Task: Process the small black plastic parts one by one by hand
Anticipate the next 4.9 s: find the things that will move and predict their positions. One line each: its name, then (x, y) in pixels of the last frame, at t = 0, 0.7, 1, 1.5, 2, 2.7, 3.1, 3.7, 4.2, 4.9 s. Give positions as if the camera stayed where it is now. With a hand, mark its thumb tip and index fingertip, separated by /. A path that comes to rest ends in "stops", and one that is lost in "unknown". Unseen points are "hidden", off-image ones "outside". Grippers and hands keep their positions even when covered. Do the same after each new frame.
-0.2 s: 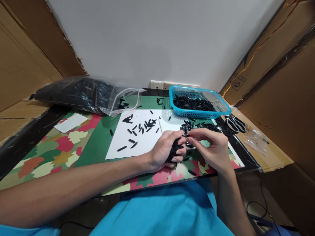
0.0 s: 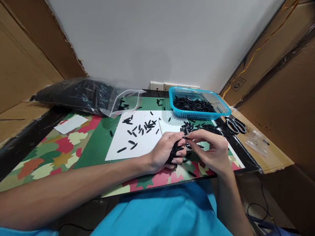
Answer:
small black plastic part: (185, 137) (186, 138) (187, 139) (188, 139) (187, 136) (186, 136) (186, 136) (243, 117) hidden hidden
left hand: (186, 131)/(179, 145) (190, 132)/(179, 147) (189, 132)/(179, 147) (189, 133)/(179, 146) (188, 132)/(178, 146) (187, 131)/(176, 145) (187, 131)/(177, 145) (187, 132)/(179, 146) (184, 128)/(183, 147) (181, 125)/(180, 145)
right hand: (190, 141)/(187, 140) (192, 141)/(188, 144) (191, 141)/(190, 143) (191, 141)/(190, 141) (191, 140)/(188, 136) (189, 138)/(187, 139) (191, 138)/(188, 137) (249, 120)/(247, 118) (182, 149)/(182, 152) (183, 143)/(176, 143)

